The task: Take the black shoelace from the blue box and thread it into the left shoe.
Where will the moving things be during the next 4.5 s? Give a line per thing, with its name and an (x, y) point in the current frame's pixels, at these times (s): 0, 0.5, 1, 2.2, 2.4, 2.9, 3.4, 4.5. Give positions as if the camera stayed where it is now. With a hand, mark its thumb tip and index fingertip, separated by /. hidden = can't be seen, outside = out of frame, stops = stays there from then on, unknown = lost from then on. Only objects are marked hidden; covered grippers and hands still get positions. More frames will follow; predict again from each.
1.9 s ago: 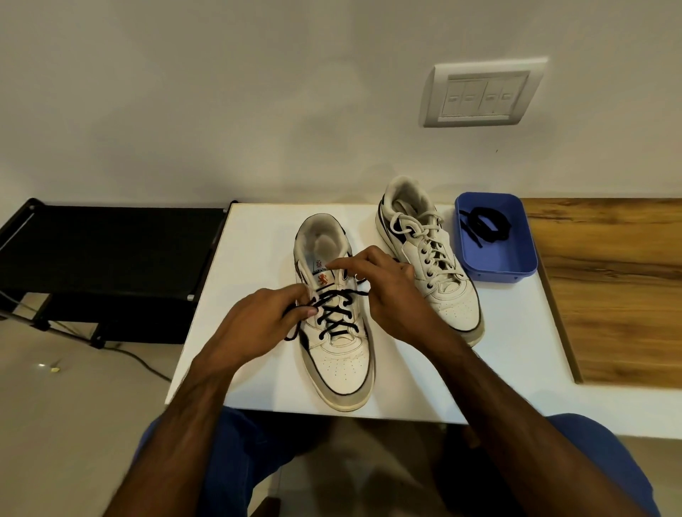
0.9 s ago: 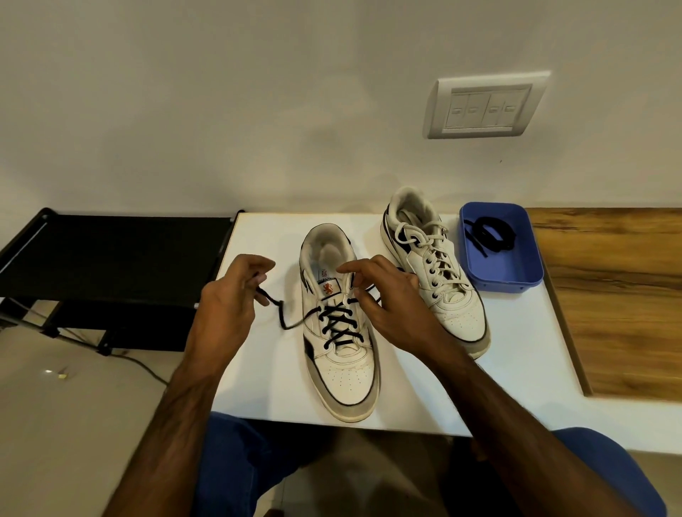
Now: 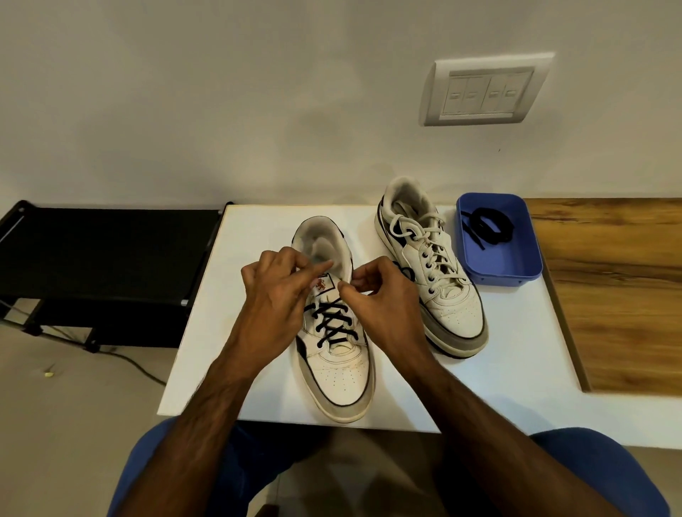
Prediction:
black shoelace: (332, 317) (337, 318) (339, 319) (338, 311) (335, 315) (335, 313) (334, 329) (356, 306)
white sneaker with black lacing: (335, 324) (333, 324) (334, 325) (331, 321) (333, 322) (331, 324) (326, 342) (327, 356)
left hand: (306, 281)/(326, 259) (334, 278)/(336, 276) (340, 279)/(337, 273) (324, 262)/(347, 251) (320, 262)/(346, 252) (321, 265)/(350, 256) (340, 293)/(350, 274) (350, 300)/(353, 299)
right hand: (343, 282)/(356, 276) (352, 286)/(358, 279) (350, 285)/(356, 279) (426, 242)/(422, 243) (357, 278)/(363, 277) (439, 220)/(437, 235) (381, 261)/(405, 257) (367, 310)/(377, 336)

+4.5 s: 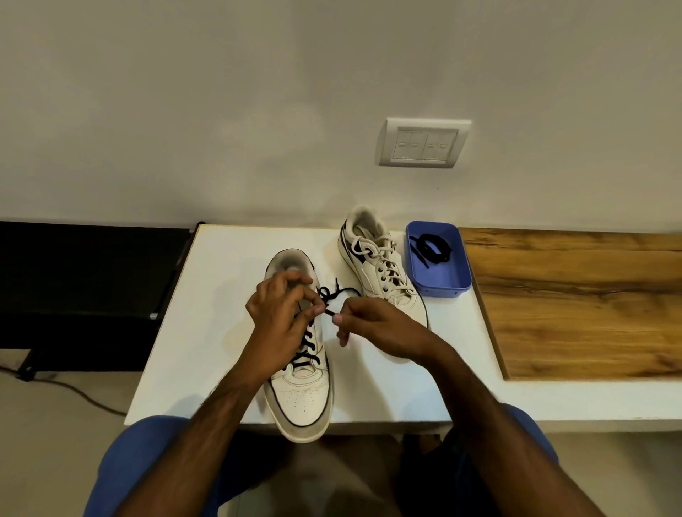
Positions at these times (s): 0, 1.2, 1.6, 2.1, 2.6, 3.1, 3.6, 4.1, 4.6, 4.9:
black shoelace: (324, 309) (334, 315) (306, 336) (300, 327) (298, 336) (299, 339) (296, 346) stops
left hand: (319, 304)/(321, 303) (335, 325)/(328, 290) (298, 307)/(313, 292) (262, 301)/(282, 291) (270, 285)/(276, 289) (265, 296)/(274, 292) (263, 297)/(271, 291) (272, 319)/(262, 289) (276, 318)/(264, 300) (274, 319)/(261, 293)
right hand: (333, 311)/(342, 334) (336, 286)/(316, 301) (318, 297)/(311, 305) (338, 304)/(337, 301) (295, 300)/(283, 291) (295, 299)/(288, 291) (282, 304)/(280, 304) (295, 314)/(286, 313) (299, 306)/(284, 308) (293, 306)/(281, 308)

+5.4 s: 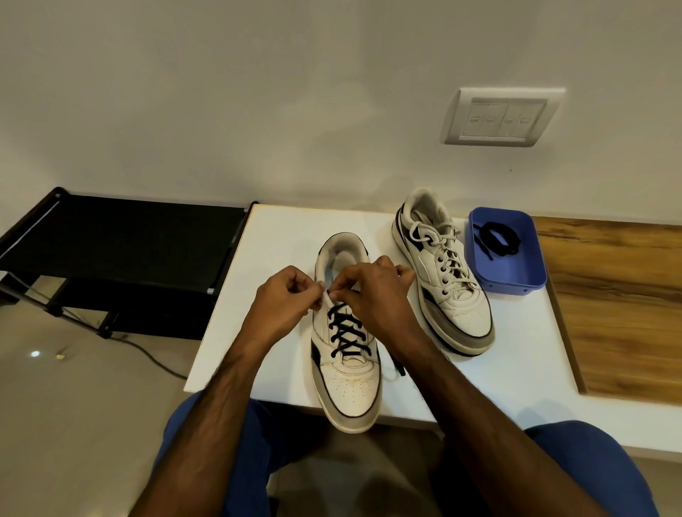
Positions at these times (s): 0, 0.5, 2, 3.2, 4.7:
black shoelace: (347, 330) (338, 342) (342, 339) stops
left hand: (320, 283)/(313, 287) (309, 291)/(310, 293) (318, 308)/(316, 306) (322, 308)/(333, 278) (320, 310)/(311, 292)

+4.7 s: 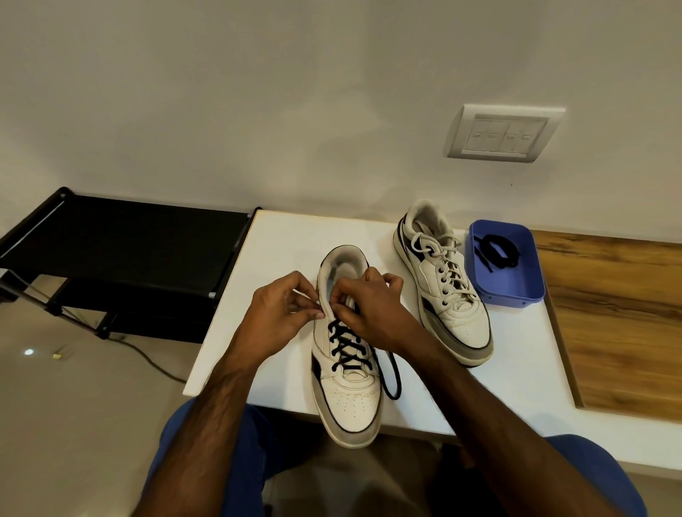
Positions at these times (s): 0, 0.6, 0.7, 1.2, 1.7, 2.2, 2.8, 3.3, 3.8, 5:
black shoelace: (347, 345) (346, 346) (346, 347) (346, 355) (338, 350) (331, 327) (347, 341) (343, 339) (341, 335) (347, 332)
left hand: (321, 317)/(314, 299) (317, 318)/(318, 311) (317, 318)/(318, 314) (298, 306)/(296, 303) (296, 301)/(298, 306) (230, 262)/(240, 276) (320, 314)/(324, 317) (270, 298)/(271, 293) (281, 236)/(310, 236) (296, 259)/(294, 264)
right hand: (335, 304)/(331, 306) (330, 307)/(328, 307) (331, 306)/(329, 307) (327, 314)/(334, 296) (332, 318)/(338, 312) (334, 319)/(338, 312) (364, 303)/(328, 287) (361, 311)/(345, 287) (327, 300)/(323, 285) (382, 283)/(377, 271)

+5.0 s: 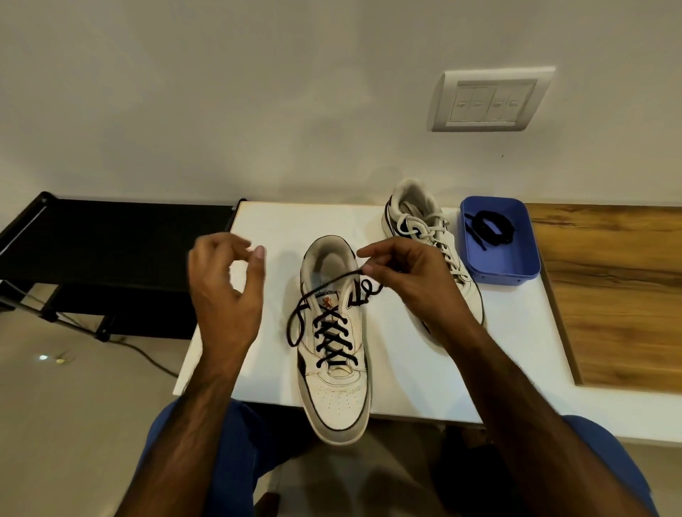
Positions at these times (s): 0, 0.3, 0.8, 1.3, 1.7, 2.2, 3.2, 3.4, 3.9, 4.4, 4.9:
black shoelace: (329, 323) (334, 333) (333, 328) (334, 329) stops
left hand: (269, 251)/(269, 256) (344, 287)/(345, 259) (333, 282)/(332, 275) (336, 293)/(335, 289) (346, 294)/(346, 293) (339, 295)/(343, 295) (325, 286)/(338, 288) (327, 291)/(337, 286) (340, 298)/(341, 295) (344, 296)/(345, 294) (347, 294)/(345, 295)
right hand: (364, 270)/(357, 258) (350, 278)/(347, 265) (348, 272)/(362, 263) (343, 290)/(359, 297) (356, 299)/(359, 301) (358, 301)/(357, 298) (357, 299)/(357, 296) (356, 298)/(356, 294) (361, 291)/(348, 276) (359, 290)/(352, 277) (358, 300)/(362, 297)

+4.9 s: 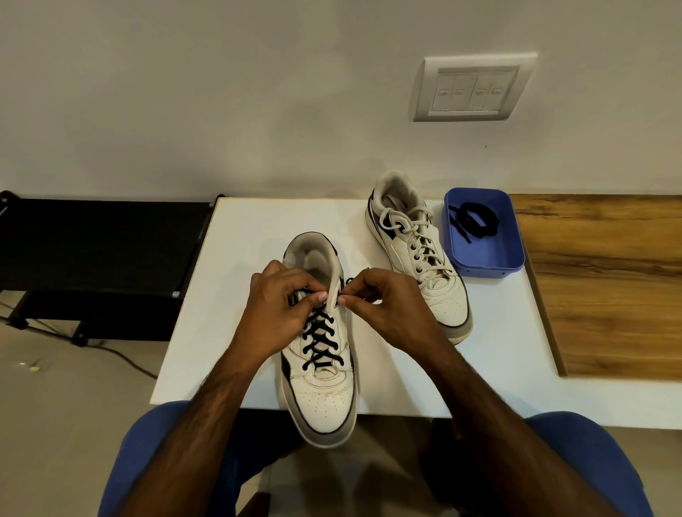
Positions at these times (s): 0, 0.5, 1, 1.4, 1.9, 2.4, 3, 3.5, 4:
black shoelace: (321, 333) (327, 314) (324, 332) (339, 299) (342, 297) (324, 326) (366, 300) (347, 296) (350, 308)
left hand: (329, 294)/(327, 295) (340, 311)/(335, 275) (342, 317)/(336, 273) (340, 321)/(336, 275) (339, 307)/(331, 275) (318, 288)/(320, 278) (361, 305)/(359, 306) (357, 298)/(354, 300) (356, 310)/(349, 313)
right hand: (340, 300)/(344, 296) (419, 245)/(423, 249) (340, 304)/(345, 301) (435, 220)/(436, 225) (381, 217)/(367, 195) (351, 310)/(350, 298) (482, 230)/(478, 260) (374, 277)/(357, 303) (436, 181)/(406, 172)

